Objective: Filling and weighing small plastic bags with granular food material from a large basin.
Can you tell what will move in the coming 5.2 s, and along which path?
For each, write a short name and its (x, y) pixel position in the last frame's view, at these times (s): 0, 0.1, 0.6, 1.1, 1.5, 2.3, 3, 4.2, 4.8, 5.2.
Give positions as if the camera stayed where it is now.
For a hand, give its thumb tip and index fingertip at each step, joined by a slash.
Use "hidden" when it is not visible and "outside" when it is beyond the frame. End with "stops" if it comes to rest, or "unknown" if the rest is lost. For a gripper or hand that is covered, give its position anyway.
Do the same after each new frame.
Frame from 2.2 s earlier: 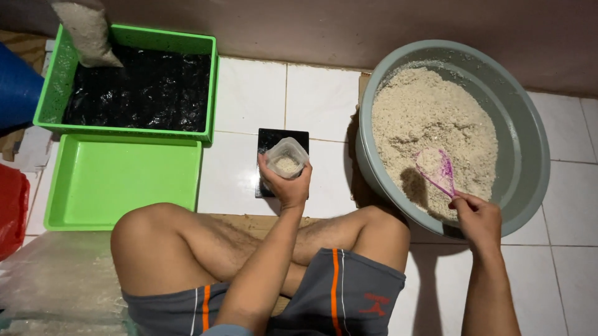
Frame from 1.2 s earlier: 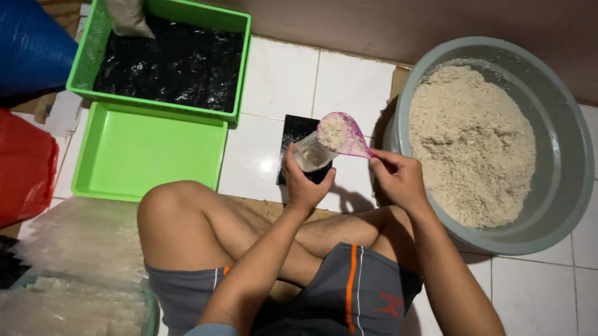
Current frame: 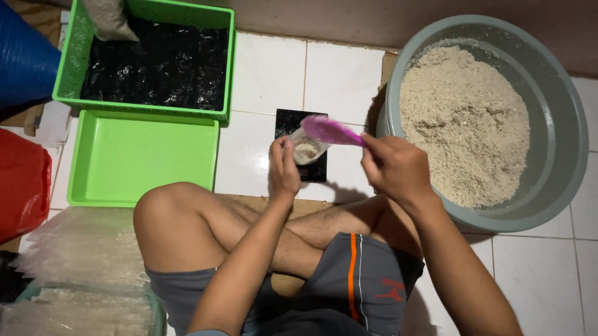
pink plastic scoop: (338, 133) (345, 129) (512, 142) (462, 167) (469, 168) (494, 160) (342, 126) (501, 154) (458, 158) (476, 164)
left hand: (289, 143)/(290, 140) (285, 142)/(290, 138) (265, 155)/(258, 150) (260, 156)/(258, 155) (266, 155)/(262, 155) (276, 151)/(272, 152) (297, 161)/(284, 136) (268, 159)/(264, 151) (262, 156)/(257, 157) (264, 155)/(256, 156)
right hand: (368, 151)/(365, 139) (372, 151)/(369, 139) (523, 173)/(525, 166) (470, 181)/(471, 184) (490, 186)/(486, 188) (515, 188)/(511, 186) (362, 148)/(361, 141) (514, 181)/(520, 175) (463, 173)/(463, 176) (493, 183)/(490, 184)

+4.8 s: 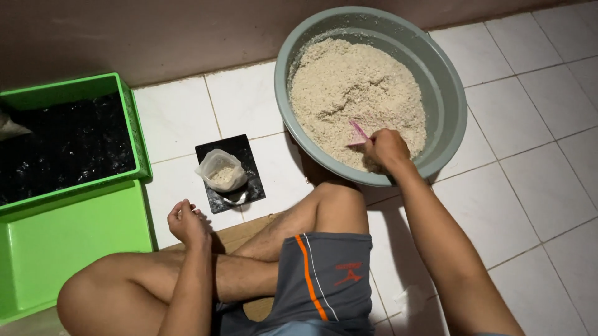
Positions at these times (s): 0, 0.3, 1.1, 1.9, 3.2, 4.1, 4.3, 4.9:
pink plastic scoop: (360, 135) (376, 135) (291, 141) (211, 168) (373, 147) (374, 142) (374, 137) (263, 143)
left hand: (184, 201)/(181, 204) (185, 200)/(179, 204) (220, 203)/(196, 178) (217, 204)/(195, 178) (173, 202)/(169, 203) (190, 199)/(178, 196) (205, 203)/(185, 188) (218, 204)/(195, 177)
right hand: (368, 146)/(371, 148) (394, 145)/(394, 146) (319, 158)/(316, 154) (236, 168)/(230, 167) (388, 154)/(393, 154) (393, 155)/(392, 154) (394, 153)/(393, 149) (287, 159)/(287, 153)

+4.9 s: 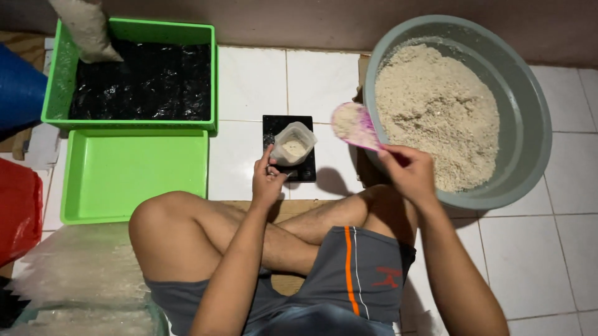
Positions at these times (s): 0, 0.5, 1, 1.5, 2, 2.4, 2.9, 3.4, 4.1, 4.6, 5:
pink plastic scoop: (361, 132) (320, 136) (342, 118) (472, 126) (459, 160) (430, 150) (454, 153) (466, 142) (331, 127) (316, 128) (432, 108)
left hand: (285, 177)/(271, 147) (284, 178)/(273, 146) (282, 174)/(267, 144) (251, 162)/(243, 155) (241, 164)/(235, 163) (243, 166)/(239, 165) (253, 164)/(246, 162) (271, 173)/(263, 150) (277, 176)/(268, 148) (278, 175)/(270, 148) (273, 171)/(264, 146)
right hand: (380, 154)/(382, 148) (343, 145)/(341, 143) (362, 142)/(363, 134) (483, 153)/(482, 147) (474, 177)/(474, 176) (441, 160)/(439, 159) (471, 171)/(469, 168) (485, 165)/(484, 162) (352, 146)/(352, 136) (343, 143)/(337, 139) (445, 137)/(448, 129)

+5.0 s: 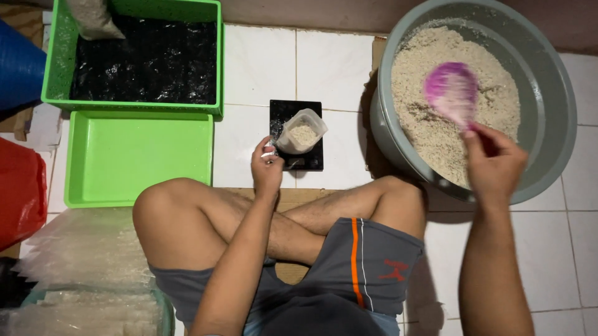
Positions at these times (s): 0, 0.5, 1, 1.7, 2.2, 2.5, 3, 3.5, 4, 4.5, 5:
pink plastic scoop: (456, 103) (465, 131) (443, 132) (391, 122) (327, 124) (348, 120) (485, 119) (466, 134) (462, 132) (440, 138) (441, 149)
left hand: (279, 164)/(270, 138) (270, 161)/(254, 146) (270, 161)/(253, 146) (284, 167)/(276, 137) (285, 167)/(277, 137) (285, 167)/(276, 137) (273, 157)/(265, 142) (274, 155)/(267, 143) (275, 153)/(270, 143) (277, 152)/(270, 142) (295, 135)/(294, 124)
right hand: (468, 136)/(472, 127) (482, 153)/(478, 146) (459, 154)/(459, 148) (413, 149)/(415, 139) (355, 140)/(348, 136) (376, 144)/(373, 135) (497, 148)/(501, 142) (483, 157)/(487, 150) (480, 154)/(483, 148) (459, 157)/(457, 151) (345, 147)/(347, 128)

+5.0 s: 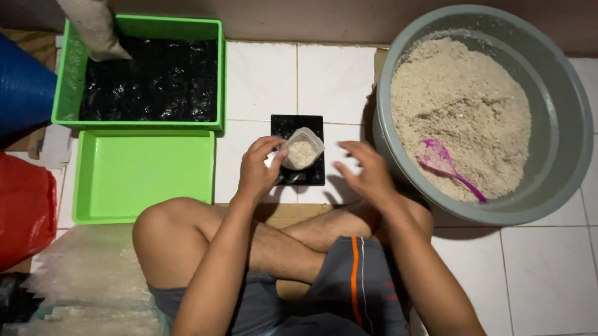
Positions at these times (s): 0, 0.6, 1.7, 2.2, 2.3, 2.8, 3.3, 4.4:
pink plastic scoop: (446, 166) (446, 166) (446, 166) (446, 166) (446, 166) (446, 166) (446, 166) (432, 163)
left hand: (287, 153)/(286, 143) (276, 146)/(278, 144) (276, 152)/(277, 149) (274, 150)/(278, 147) (275, 148)/(277, 146) (277, 152)/(278, 150) (262, 144)/(260, 142) (220, 141)/(225, 148)
right hand: (337, 164)/(338, 145) (326, 145)/(325, 145) (321, 155)/(318, 153) (321, 152)/(317, 148) (323, 152)/(319, 151) (322, 157)/(319, 152) (322, 148)/(320, 146) (449, 176)/(450, 178)

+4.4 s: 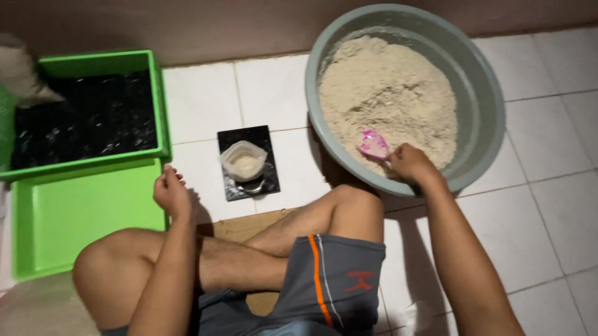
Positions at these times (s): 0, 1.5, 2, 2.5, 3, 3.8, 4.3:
pink plastic scoop: (377, 149) (356, 124) (257, 143) (247, 157) (325, 106) (381, 128) (390, 131)
left hand: (167, 168)/(175, 174) (245, 190)/(224, 160) (246, 190)/(225, 164) (247, 191)/(225, 166) (182, 160)/(168, 157) (172, 166)/(167, 168) (173, 165)/(169, 167)
right hand: (392, 158)/(396, 160) (380, 142)/(380, 137) (284, 156)/(280, 148) (280, 154)/(272, 152) (345, 131)/(343, 121) (392, 138)/(393, 134) (407, 145)/(407, 140)

